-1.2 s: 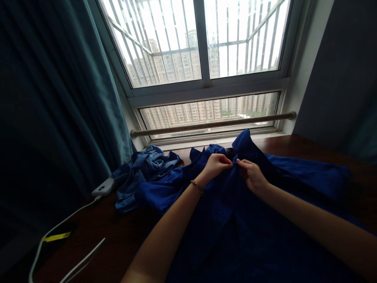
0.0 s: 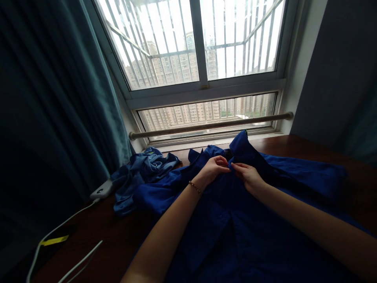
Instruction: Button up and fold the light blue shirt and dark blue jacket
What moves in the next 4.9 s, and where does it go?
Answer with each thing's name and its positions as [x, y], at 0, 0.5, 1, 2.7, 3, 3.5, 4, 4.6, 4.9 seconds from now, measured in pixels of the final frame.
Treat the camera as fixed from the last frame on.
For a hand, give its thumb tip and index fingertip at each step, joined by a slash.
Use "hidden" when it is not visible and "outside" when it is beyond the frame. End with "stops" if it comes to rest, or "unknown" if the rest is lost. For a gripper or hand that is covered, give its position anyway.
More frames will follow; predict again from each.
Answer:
left hand: [232, 171]/[228, 164] [211, 168]/[215, 164] [226, 164]/[224, 161] [224, 166]/[221, 167] [223, 164]/[222, 165] [225, 168]/[228, 164] [225, 169]/[227, 166] [226, 169]/[230, 168] [227, 170]/[230, 168]
right hand: [231, 165]/[233, 165] [239, 153]/[242, 156] [248, 137]/[250, 139] [230, 174]/[222, 172] [230, 172]/[223, 170] [229, 164]/[228, 165] [225, 168]/[226, 167] [228, 166]/[226, 169] [231, 162]/[230, 165]

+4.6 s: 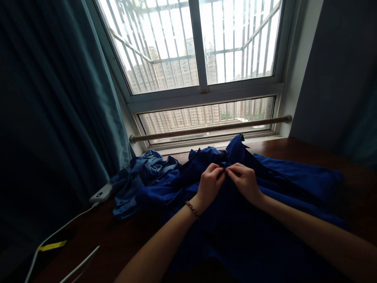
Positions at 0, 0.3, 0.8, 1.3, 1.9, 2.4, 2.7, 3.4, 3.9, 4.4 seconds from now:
left hand: [226, 173]/[229, 172] [227, 173]/[230, 172] [202, 159]/[201, 159] [240, 183]/[234, 181] [224, 172]/[220, 170] [228, 176]/[223, 176] [226, 183]/[224, 179] [224, 179]/[224, 180] [226, 177]/[224, 174] [226, 176]/[228, 171]
right hand: [228, 170]/[225, 173] [231, 166]/[230, 168] [248, 147]/[250, 149] [244, 149]/[244, 151] [227, 175]/[227, 173] [224, 175]/[225, 174] [226, 177]/[225, 177] [226, 174]/[225, 174] [226, 169]/[227, 171] [225, 171]/[224, 171]

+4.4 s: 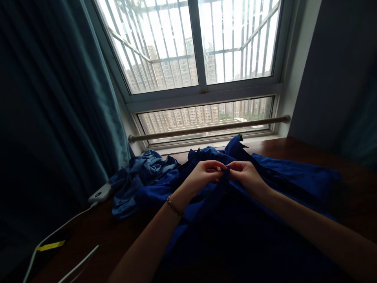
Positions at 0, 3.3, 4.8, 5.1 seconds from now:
dark blue jacket: [231, 212] hidden hidden [173, 148]

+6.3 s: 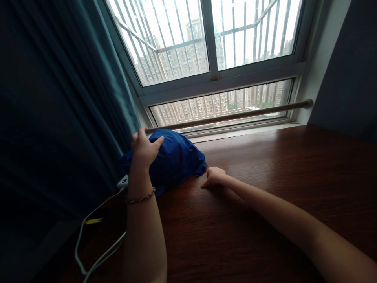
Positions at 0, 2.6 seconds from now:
left hand: [164, 139]/[147, 128] outside/[300, 255]
right hand: [201, 188]/[211, 185] [259, 246]/[256, 240]

